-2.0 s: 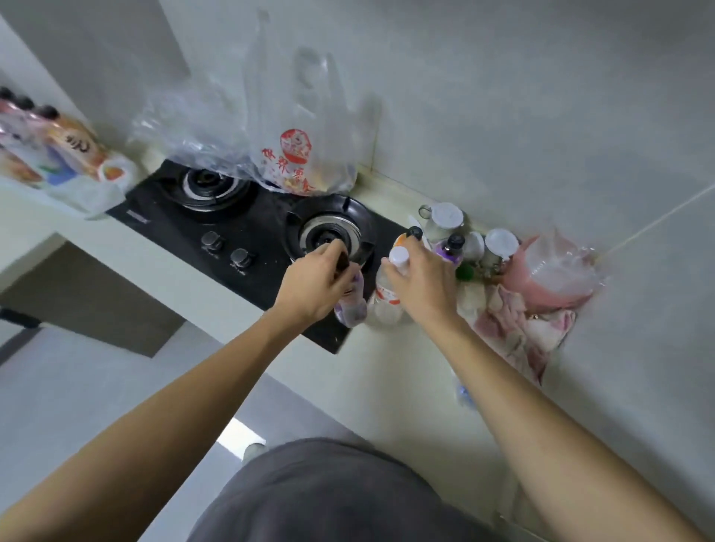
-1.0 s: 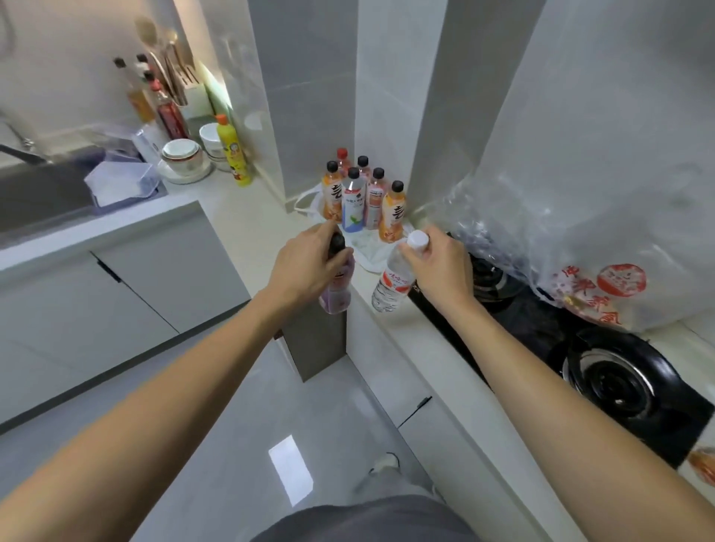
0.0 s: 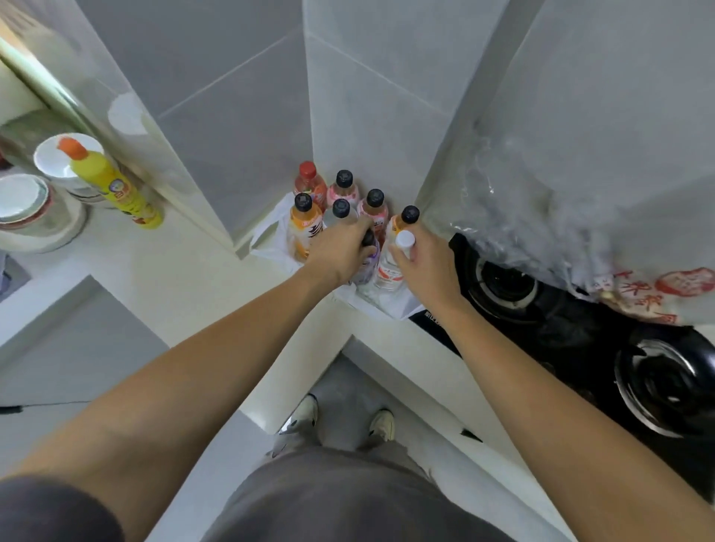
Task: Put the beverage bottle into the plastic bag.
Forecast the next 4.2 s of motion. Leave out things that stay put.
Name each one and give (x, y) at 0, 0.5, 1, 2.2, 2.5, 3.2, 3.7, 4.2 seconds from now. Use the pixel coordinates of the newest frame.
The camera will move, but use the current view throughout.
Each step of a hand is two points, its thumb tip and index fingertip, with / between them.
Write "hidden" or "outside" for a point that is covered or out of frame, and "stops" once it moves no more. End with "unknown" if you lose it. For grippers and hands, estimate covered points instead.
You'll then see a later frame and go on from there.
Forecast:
orange drink bottle with black cap: outside outside outside outside outside outside (653, 479) (363, 465)
purple drink bottle with black cap: outside outside outside outside outside outside outside (434, 440)
left hand: (369, 246)/(363, 232) (357, 251)/(365, 218) (471, 301)/(479, 268) outside outside outside outside (404, 494)/(383, 497)
right hand: (392, 243)/(403, 236) (394, 258)/(409, 240) (497, 312)/(520, 296) outside outside outside outside (450, 459)/(469, 442)

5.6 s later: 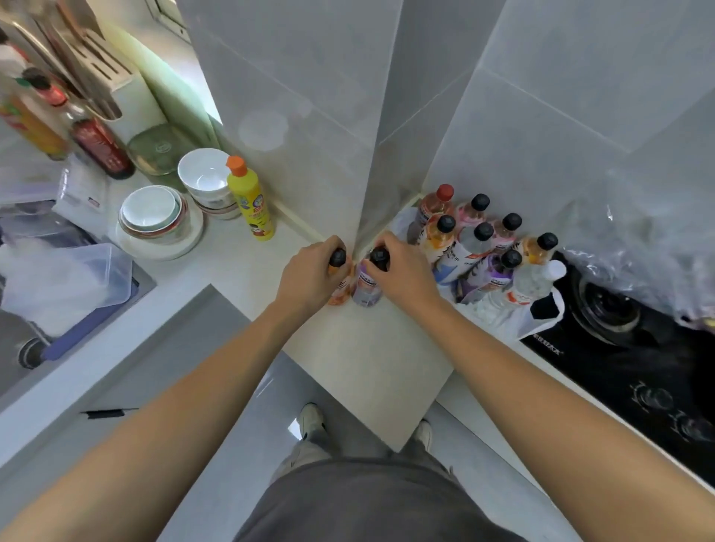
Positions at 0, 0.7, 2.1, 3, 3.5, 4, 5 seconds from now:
orange drink bottle with black cap: (341, 282) (343, 277) (343, 277) (343, 277) (343, 277) (362, 277) (463, 292)
purple drink bottle with black cap: (370, 279) (374, 277) (374, 277) (374, 277) (374, 282) (413, 290) (520, 307)
white plastic bag with green print holding bottles: (475, 300) (475, 300) (459, 306) (455, 305) (473, 318) stops
left hand: (348, 265)/(339, 261) (442, 321)/(440, 303) (437, 336)/(438, 335) (429, 321)/(430, 308) (345, 271)/(337, 247) (385, 257)/(370, 248) (488, 280)/(480, 271)
right hand: (363, 262)/(380, 256) (446, 318)/(453, 303) (477, 287)/(466, 301) (450, 319)/(449, 294) (371, 279)/(371, 250) (426, 270)/(435, 270) (510, 288)/(521, 286)

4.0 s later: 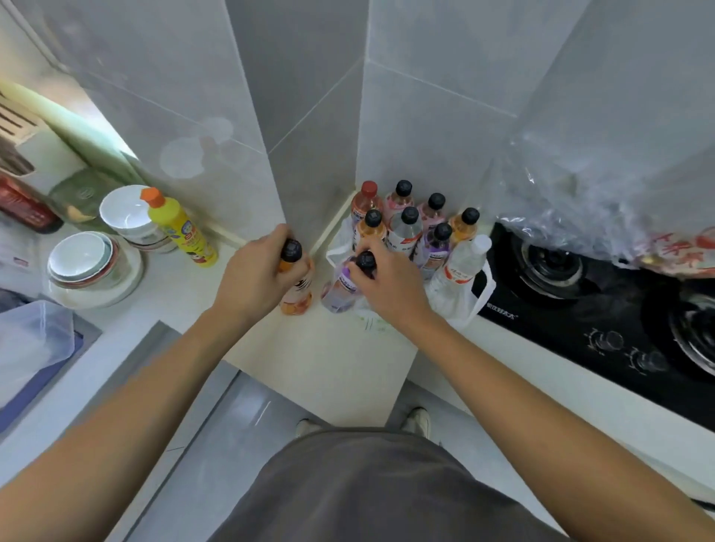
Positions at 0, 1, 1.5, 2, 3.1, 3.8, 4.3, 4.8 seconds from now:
purple drink bottle with black cap: (431, 250) (431, 250) (431, 250) (431, 250) (431, 250) (524, 313) outside outside
orange drink bottle with black cap: (295, 282) (403, 277) (392, 279) (391, 281) hidden hidden hidden hidden
purple drink bottle with black cap: (346, 285) (448, 280) (445, 280) (462, 268) (462, 268) hidden hidden hidden
white plastic bag with green print holding bottles: (416, 296) (416, 296) (416, 296) (411, 297) (454, 254) (615, 356) outside outside
left hand: (306, 258)/(289, 252) (419, 261)/(409, 253) (412, 273)/(403, 259) (347, 248)/(331, 236) (437, 120)/(442, 141) (630, 123)/(645, 159) outside outside
right hand: (351, 263)/(361, 261) (439, 264)/(449, 260) (434, 263)/(443, 257) (497, 258)/(501, 250) (539, 158)/(532, 174) outside outside outside

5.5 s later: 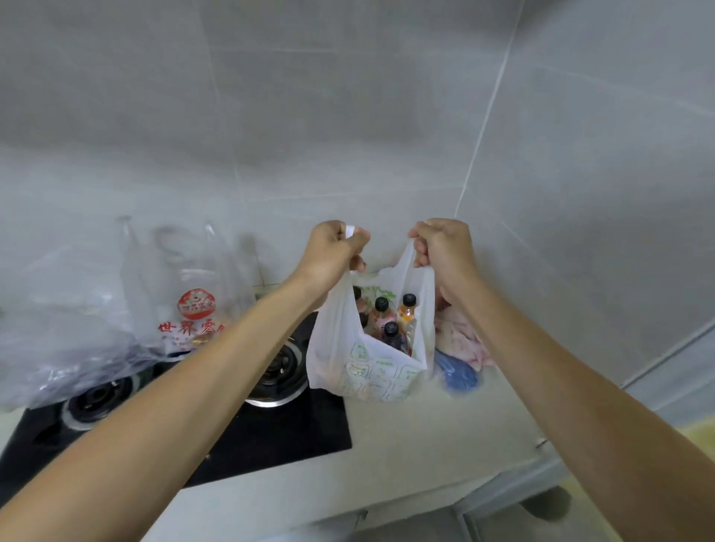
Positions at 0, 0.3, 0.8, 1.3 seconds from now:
purple drink bottle with black cap: (392, 338) (391, 307) (398, 306) (402, 306)
white plastic bag with green print holding bottles: (370, 343) (376, 308) (385, 308) (390, 310)

